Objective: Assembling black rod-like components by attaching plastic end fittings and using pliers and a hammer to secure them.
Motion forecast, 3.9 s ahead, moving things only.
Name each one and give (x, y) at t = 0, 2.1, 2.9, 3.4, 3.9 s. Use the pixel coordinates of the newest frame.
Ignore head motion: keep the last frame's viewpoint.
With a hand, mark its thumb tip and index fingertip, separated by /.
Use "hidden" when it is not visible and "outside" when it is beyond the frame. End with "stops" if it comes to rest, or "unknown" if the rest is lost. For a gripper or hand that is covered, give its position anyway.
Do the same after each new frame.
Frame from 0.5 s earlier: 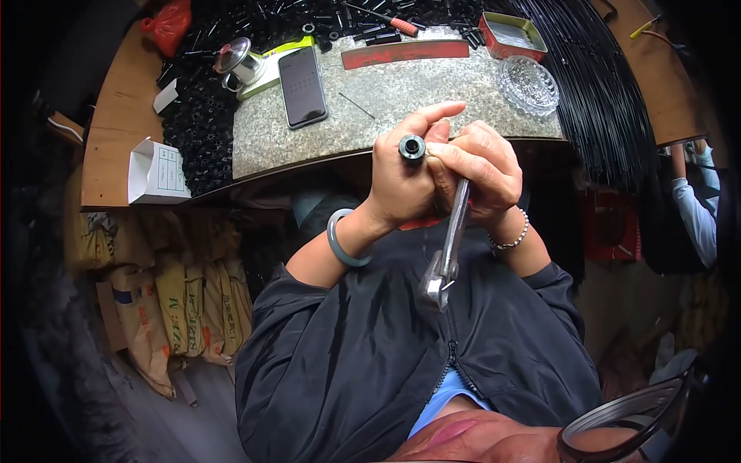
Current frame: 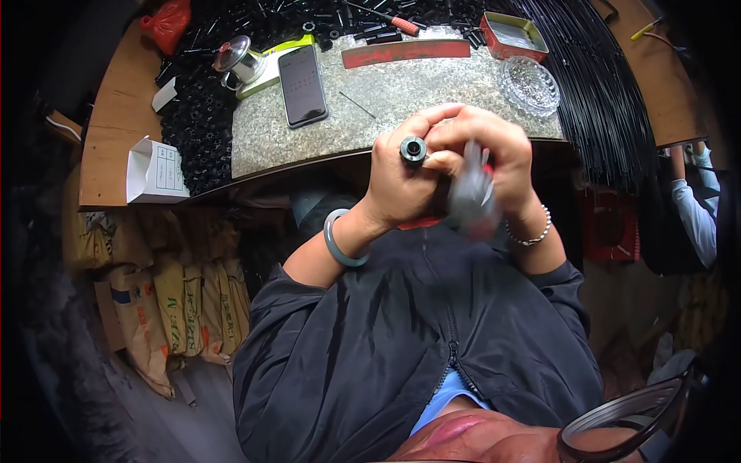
red-handled pliers: (474, 189) (493, 122) (483, 106) stops
black rod assembly with end fitting: (413, 153) (434, 114) (297, 131) (307, 273) (308, 259)
left hand: (467, 152)/(458, 110) (454, 104)/(462, 85) (311, 164)/(265, 121) (322, 314)/(303, 306) (337, 296)/(340, 294)
right hand: (428, 164)/(433, 137) (497, 135)/(501, 110) (468, 171)/(469, 162) (403, 209)/(399, 201) (410, 213)/(409, 204)

